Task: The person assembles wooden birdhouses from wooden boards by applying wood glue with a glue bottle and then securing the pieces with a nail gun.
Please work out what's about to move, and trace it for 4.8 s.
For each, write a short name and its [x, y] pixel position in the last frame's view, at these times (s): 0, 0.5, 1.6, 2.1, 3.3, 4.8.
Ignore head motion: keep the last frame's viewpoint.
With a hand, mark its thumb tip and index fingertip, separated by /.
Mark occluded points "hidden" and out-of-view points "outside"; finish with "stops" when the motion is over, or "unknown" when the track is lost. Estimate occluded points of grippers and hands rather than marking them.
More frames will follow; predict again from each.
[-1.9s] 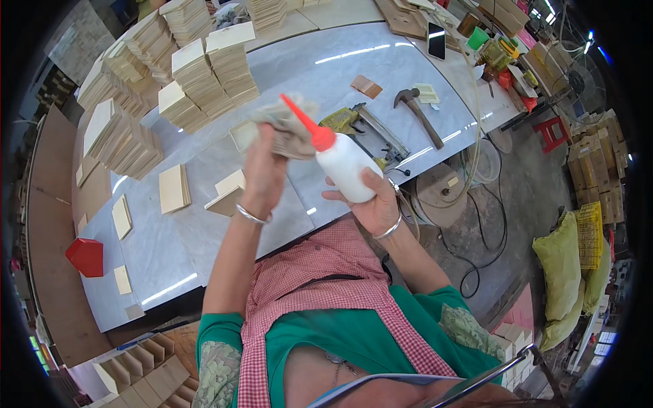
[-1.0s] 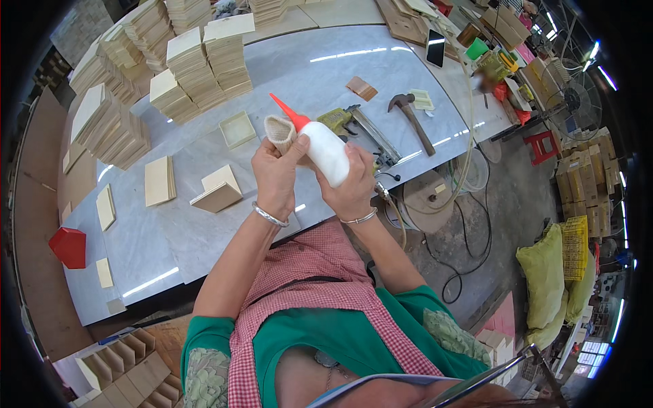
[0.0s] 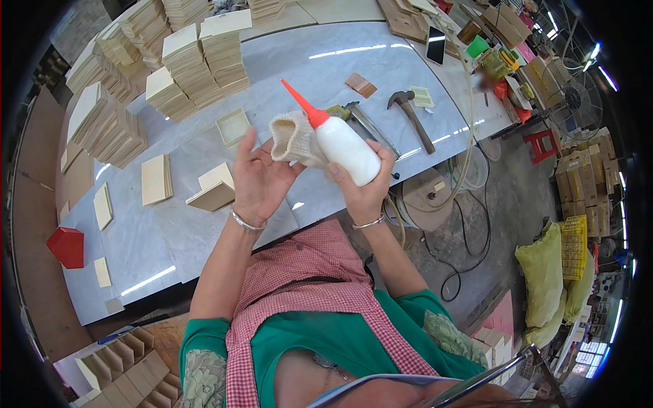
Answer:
white glue bottle with red nozzle: [345, 148] [331, 172] [327, 174] [323, 186] [294, 108] [289, 105]
off-white work glove: [296, 141] [294, 155] [283, 166] [287, 177] [128, 253] [128, 253]
left hand: [264, 130]/[290, 121] [295, 143]/[289, 136] [300, 159]/[288, 137] [297, 162]/[292, 140] [143, 219]/[129, 212] [177, 120]/[174, 107]
right hand: [332, 165]/[371, 142] [316, 189]/[352, 159] [334, 184]/[340, 169] [341, 189]/[325, 169] [306, 104]/[304, 86] [190, 104]/[192, 103]

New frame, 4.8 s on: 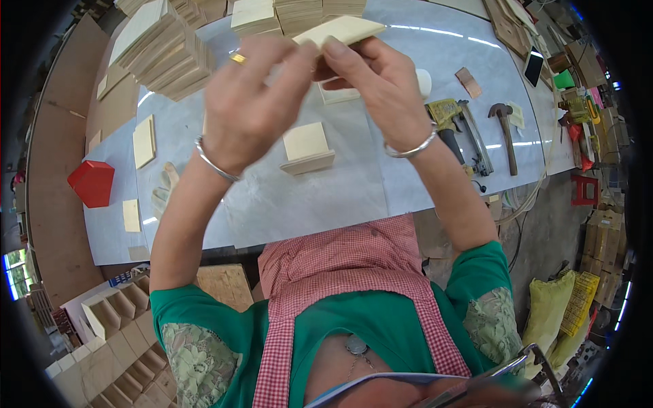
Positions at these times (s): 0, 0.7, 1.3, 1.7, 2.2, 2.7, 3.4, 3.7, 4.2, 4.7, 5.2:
square wooden board: [340, 33] [310, 110] [300, 119] [295, 119] stops
left hand: [299, 63]/[305, 46] [302, 169]/[285, 147] [295, 157]/[283, 136] [288, 157]/[281, 138] [285, 157]/[276, 138] stops
right hand: [328, 49]/[320, 47] [332, 104]/[333, 114] [314, 110]/[318, 121] [316, 113]/[319, 123] [339, 142]/[340, 132] [338, 139]/[342, 131] [341, 141]/[342, 131] [341, 145]/[341, 132] [341, 142]/[342, 132] [329, 140]/[325, 128] [333, 140]/[330, 123]

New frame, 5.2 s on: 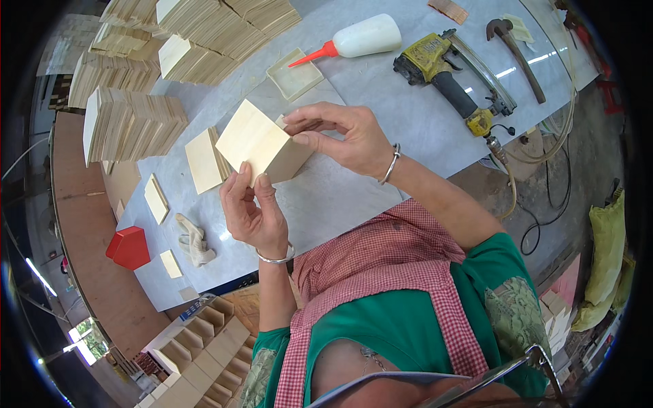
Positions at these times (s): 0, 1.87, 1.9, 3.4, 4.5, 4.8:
yellow pneumatic nail gun: [452, 76] [452, 76] [452, 76] [309, 139] [246, 183] [242, 193]
left hand: [262, 178]/[245, 166] [263, 178]/[247, 165] [263, 178]/[247, 165] [278, 158]/[260, 149] stops
right hand: [298, 143]/[287, 126] [308, 141]/[302, 135] [310, 141]/[302, 134] [336, 151]/[378, 134] [291, 191]/[333, 166] [289, 203]/[322, 178]

